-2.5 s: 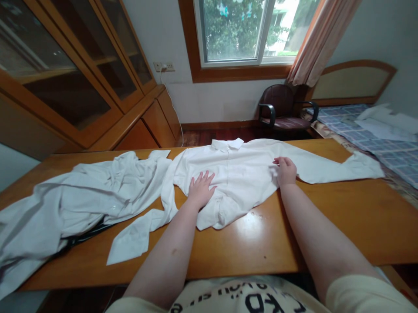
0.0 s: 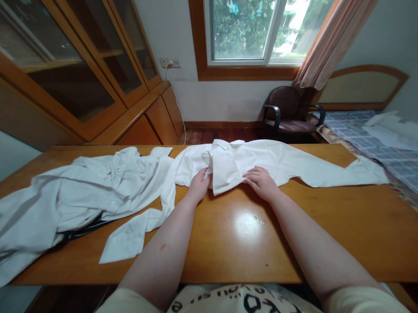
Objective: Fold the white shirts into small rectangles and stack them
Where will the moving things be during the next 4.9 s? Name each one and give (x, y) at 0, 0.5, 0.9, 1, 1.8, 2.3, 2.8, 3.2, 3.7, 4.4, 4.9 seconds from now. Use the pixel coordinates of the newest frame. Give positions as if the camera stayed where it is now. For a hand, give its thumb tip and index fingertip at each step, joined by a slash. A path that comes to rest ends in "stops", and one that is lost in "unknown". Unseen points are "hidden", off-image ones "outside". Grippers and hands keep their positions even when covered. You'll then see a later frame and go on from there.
white button-up shirt: (234, 165) (234, 164) (234, 165) (234, 165) (232, 163) (232, 163) (234, 162) (235, 164) (236, 164) (234, 168) (235, 178)
left hand: (212, 174)/(214, 170) (208, 172)/(208, 167) (209, 173)/(208, 170) (211, 174)/(208, 169) (204, 171)/(202, 168) (196, 167)/(195, 165) (188, 166)/(188, 167) (177, 166)/(182, 171) (175, 165)/(179, 168) (201, 171)/(200, 169) (215, 187)/(217, 189)

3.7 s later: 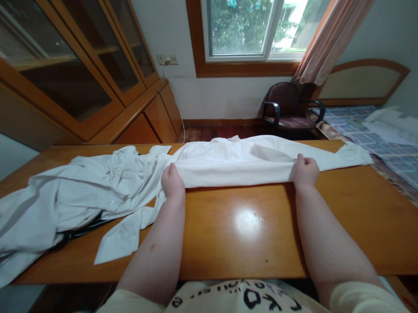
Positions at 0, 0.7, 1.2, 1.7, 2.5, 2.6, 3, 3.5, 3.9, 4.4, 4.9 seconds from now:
white button-up shirt: (235, 162) (233, 166) (235, 176) (234, 177) (233, 175) (232, 173) (232, 170) (231, 172) (231, 174) (231, 178) (229, 177)
left hand: (174, 163)/(178, 166) (201, 169)/(199, 167) (214, 185)/(216, 187) (198, 175)/(198, 169) (203, 170)/(201, 164) (200, 167)/(202, 162) (200, 163)/(202, 156) (212, 188)/(212, 169) (205, 216)/(212, 215) (206, 177)/(207, 169) (193, 167)/(183, 159)
right hand: (299, 156)/(299, 159) (276, 162)/(276, 163) (265, 181)/(263, 180) (267, 165)/(266, 171) (254, 172)/(260, 160) (254, 170)/(260, 159) unknown

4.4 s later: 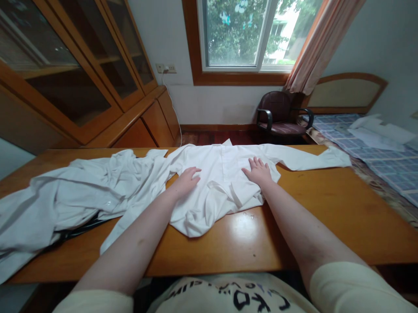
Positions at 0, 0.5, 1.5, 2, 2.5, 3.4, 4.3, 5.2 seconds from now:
white button-up shirt: (223, 180) (223, 180) (224, 176) (224, 177) (225, 180) (228, 194) (227, 196) (227, 199)
left hand: (200, 179)/(201, 172) (188, 170)/(179, 162) unknown

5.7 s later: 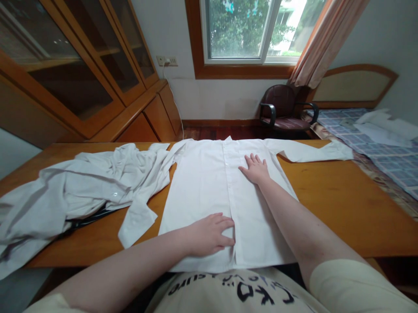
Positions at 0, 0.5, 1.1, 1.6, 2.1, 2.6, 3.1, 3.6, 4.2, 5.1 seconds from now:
white button-up shirt: (230, 191) (229, 192) (230, 192) (230, 194) (229, 197) (229, 201) (229, 205) (229, 205) (228, 202) (228, 201)
left hand: (224, 249)/(233, 245) (230, 245)/(238, 245) (226, 171)/(222, 159) unknown

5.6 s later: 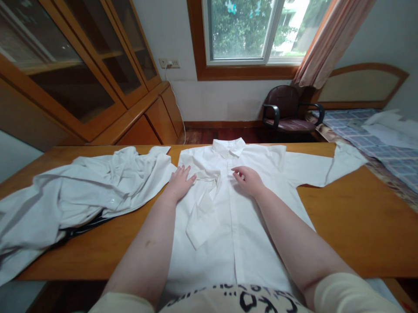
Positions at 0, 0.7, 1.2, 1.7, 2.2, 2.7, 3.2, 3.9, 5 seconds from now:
left hand: (194, 176)/(189, 167) (197, 179)/(201, 169) (197, 178)/(201, 169) (196, 179)/(201, 169) (195, 174)/(198, 170) (194, 172)/(196, 169) (194, 174)/(197, 169) (192, 167)/(195, 178) (180, 184)/(176, 181)
right hand: (234, 175)/(231, 171) (222, 183)/(226, 190) (219, 188)/(225, 194) unknown

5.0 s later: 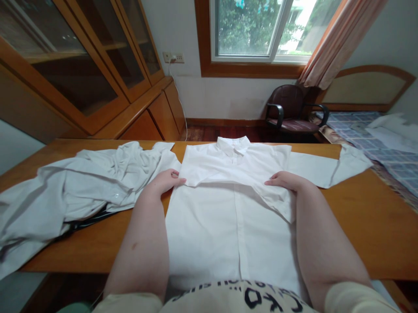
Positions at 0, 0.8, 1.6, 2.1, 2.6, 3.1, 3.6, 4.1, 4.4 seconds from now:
left hand: (184, 181)/(180, 177) (180, 179)/(178, 178) (182, 173)/(184, 167) stops
right hand: (264, 183)/(270, 187) (267, 190)/(268, 186) (271, 192)/(267, 189) (274, 190)/(274, 191) (290, 194)/(293, 196) (298, 204)/(302, 195) (271, 215)/(265, 207) (279, 216)/(268, 212) (279, 225)/(268, 226)

